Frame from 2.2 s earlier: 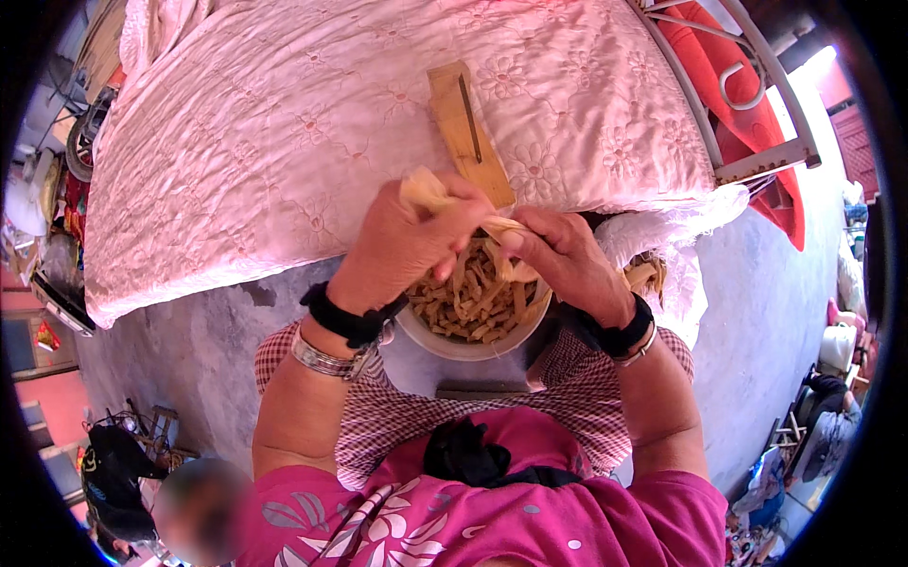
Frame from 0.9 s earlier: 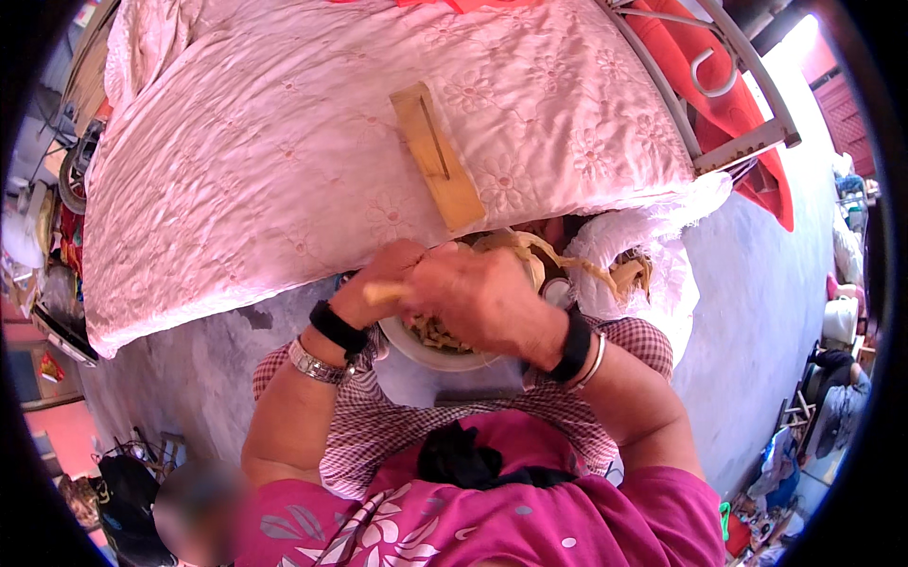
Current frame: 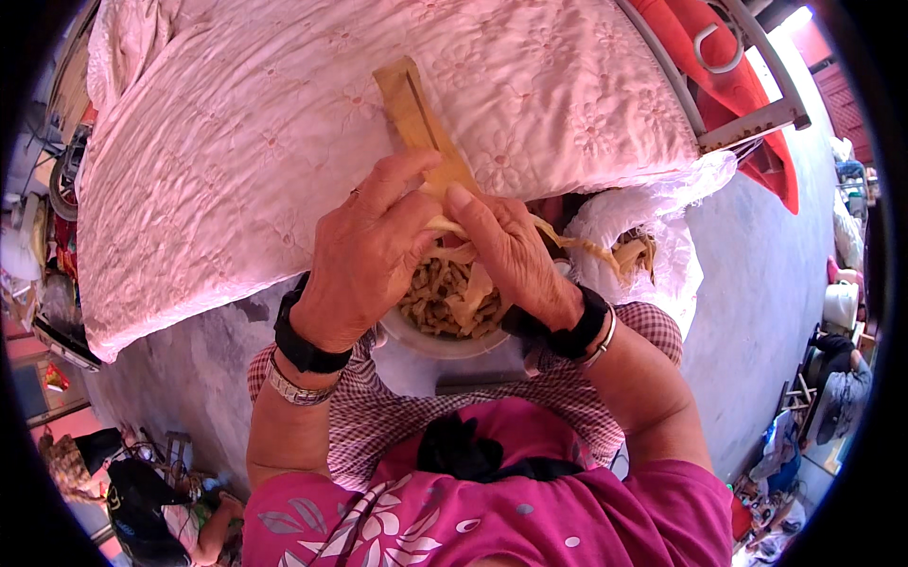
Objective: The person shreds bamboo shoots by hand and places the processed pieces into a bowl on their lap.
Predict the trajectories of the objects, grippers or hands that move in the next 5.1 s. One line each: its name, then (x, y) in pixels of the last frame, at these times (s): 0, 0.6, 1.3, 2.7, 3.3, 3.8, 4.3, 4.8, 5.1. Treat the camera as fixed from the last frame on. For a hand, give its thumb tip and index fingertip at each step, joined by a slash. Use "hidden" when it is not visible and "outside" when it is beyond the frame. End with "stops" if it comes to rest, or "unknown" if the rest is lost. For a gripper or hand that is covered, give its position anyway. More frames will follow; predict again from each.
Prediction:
long pale yellow bamboo shoot strip: (451, 230) (451, 229) (456, 232) (441, 218) (438, 97) (490, 227) (463, 231) (441, 245) (464, 236)
left hand: (435, 218)/(435, 201) (435, 229)/(451, 166) (465, 213)/(469, 162) (419, 188)/(430, 195) (392, 93)/(398, 107) (452, 241)/(450, 275) (459, 229)/(457, 219) (440, 225)/(443, 191) (465, 238)/(477, 180)
right hand: (455, 195)/(433, 224) (484, 205)/(453, 230) (485, 199)/(453, 195) (461, 233)/(469, 246) (479, 110)/(488, 111) (402, 337)/(391, 331) (479, 189)/(463, 196) (470, 219)/(457, 213) (491, 214)/(463, 218)

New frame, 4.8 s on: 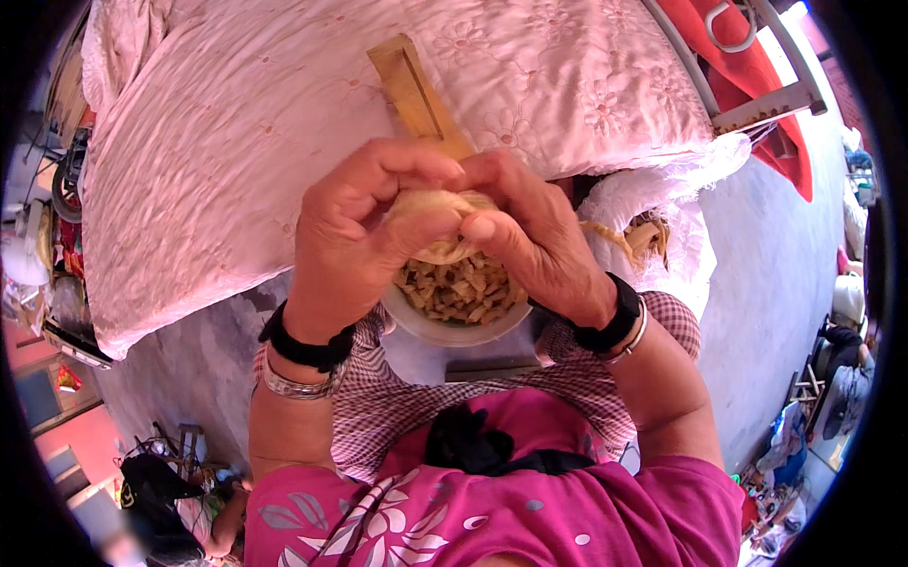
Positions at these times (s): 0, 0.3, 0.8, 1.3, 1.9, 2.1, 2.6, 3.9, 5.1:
long pale yellow bamboo shoot strip: (440, 234) (465, 223) (474, 243) (455, 185) (444, 185) (442, 112) (467, 119) (585, 201) (473, 205)
left hand: (438, 212)/(441, 174) (466, 226)/(478, 161) (452, 183)/(500, 185) (361, 142)/(423, 149) (372, 149)/(379, 151) (360, 100)/(367, 103) (399, 145)/(379, 168) (429, 233)/(417, 203) (461, 190)/(479, 150)
right hand: (471, 205)/(458, 198) (494, 198)/(465, 203) (512, 169)/(482, 158) (511, 182)/(514, 194) (480, 205)/(490, 212) (492, 126)/(508, 141) (485, 142)/(490, 146) (456, 225)/(451, 224) (488, 201)/(472, 176)

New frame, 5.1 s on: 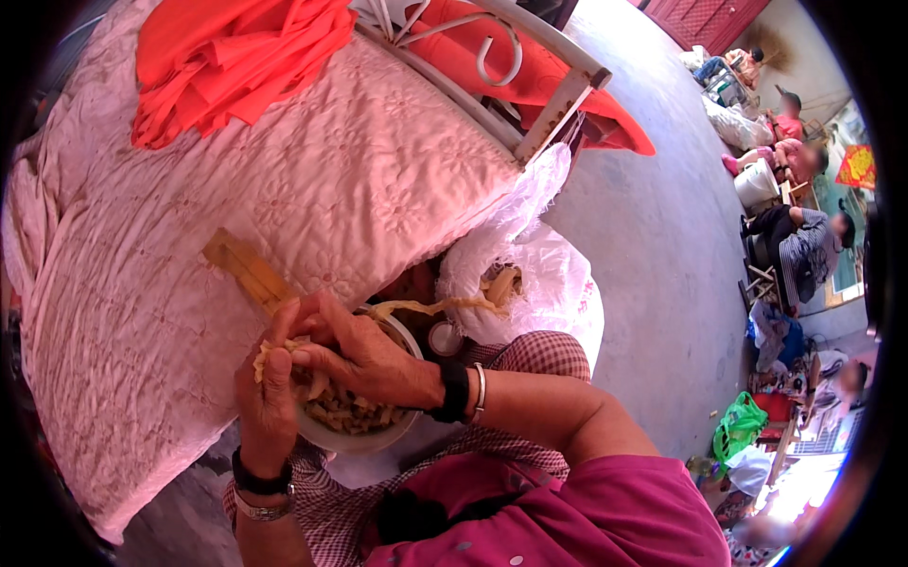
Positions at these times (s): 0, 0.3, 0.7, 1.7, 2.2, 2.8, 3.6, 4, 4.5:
long pale yellow bamboo shoot strip: (295, 354) (302, 391) (293, 342) (260, 316) (340, 331) (329, 342) (274, 359) (278, 362) (294, 379)
left hand: (272, 354)/(292, 307) (243, 352)/(300, 343) (193, 342)/(249, 325) (208, 322)/(222, 317) (239, 307)/(242, 321) (314, 361)/(327, 366) (277, 364)/(268, 345) (273, 368)/(269, 320) (256, 350)/(306, 348)
right hand: (300, 350)/(292, 330) (321, 327)/(318, 332) (331, 317)/(340, 321) (300, 307)/(311, 301) (303, 277)/(301, 271) (311, 479)/(299, 472) (281, 368)/(283, 353) (292, 360)/(288, 349) (296, 366)/(293, 318)

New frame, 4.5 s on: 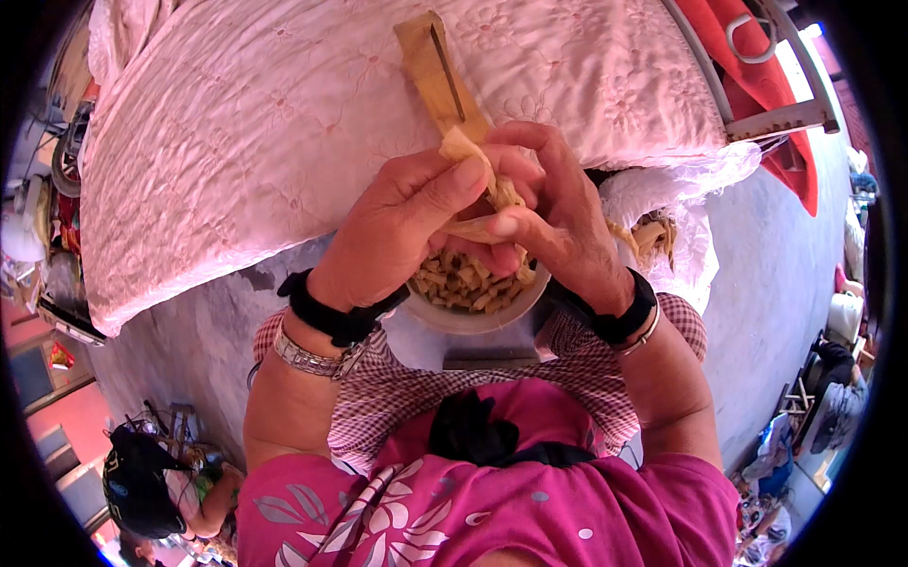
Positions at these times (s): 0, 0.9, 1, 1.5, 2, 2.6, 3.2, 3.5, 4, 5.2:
long pale yellow bamboo shoot strip: (480, 215) (482, 170) (484, 157) (464, 181) (468, 55) (501, 195) (530, 210) (462, 207) (445, 188) (502, 190)
left hand: (465, 154)/(517, 186) (340, 98)/(419, 102) (389, 104)/(443, 119) (435, 136)/(441, 154) (384, 37)/(390, 54) (438, 210)/(428, 228) (459, 222)/(462, 215) (439, 189)/(440, 180) (439, 176)/(426, 155) (353, 144)/(403, 176)
right hand: (496, 201)/(501, 147) (540, 197)/(539, 208) (541, 188)/(540, 196) (477, 213)/(478, 201) (521, 64)/(540, 90) (425, 261)/(421, 243) (444, 249)/(458, 251) (494, 166)/(489, 186) (465, 204)/(469, 187) (582, 155)/(537, 153)

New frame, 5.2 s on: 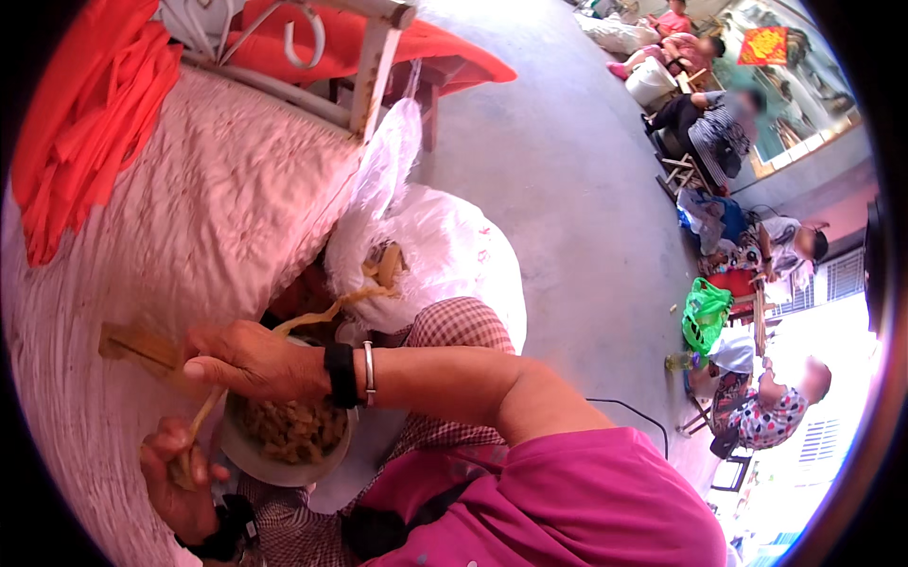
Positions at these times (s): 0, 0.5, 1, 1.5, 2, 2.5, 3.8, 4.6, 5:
long pale yellow bamboo shoot strip: (207, 407) (192, 430) (205, 422) (220, 427) (157, 390) (246, 368) (221, 437) (178, 439) (183, 446)
left hand: (139, 447)/(170, 443) (139, 423)/(165, 410) (185, 411)/(198, 415) (195, 423)/(194, 419) (124, 408)/(127, 404) (140, 361)/(145, 366) (209, 433)/(196, 423) (176, 461)/(163, 410) (186, 438)/(167, 394)
right hand: (194, 369)/(203, 364) (208, 427)/(220, 428) (221, 435)/(206, 419) (220, 440)/(237, 424) (181, 377)/(205, 372) (185, 327)/(203, 321) (205, 420)/(221, 419) (192, 436)/(197, 428) (193, 437)/(201, 437)

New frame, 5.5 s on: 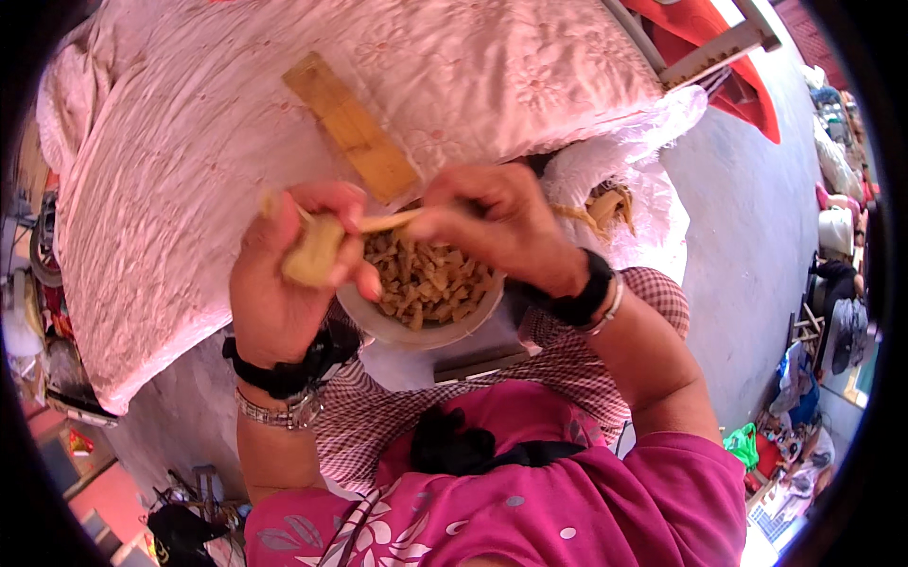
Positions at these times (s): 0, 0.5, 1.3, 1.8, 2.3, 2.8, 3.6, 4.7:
long pale yellow bamboo shoot strip: (372, 224) (385, 189) (341, 135) (438, 205) (436, 241) (371, 236) (374, 226) (392, 218)
left hand: (256, 193)/(346, 189) (301, 171)/(349, 185) (268, 144)/(275, 141) (321, 144)/(324, 160) (415, 244)/(420, 265) (357, 235)/(364, 215) (368, 229)/(370, 160) (296, 173)/(371, 184)
right hand: (418, 231)/(435, 221) (434, 209)/(444, 201) (404, 136)/(431, 154) (427, 125)/(437, 135) (351, 396)/(349, 386) (384, 199)/(393, 217) (400, 218)/(380, 199) (448, 225)/(466, 224)

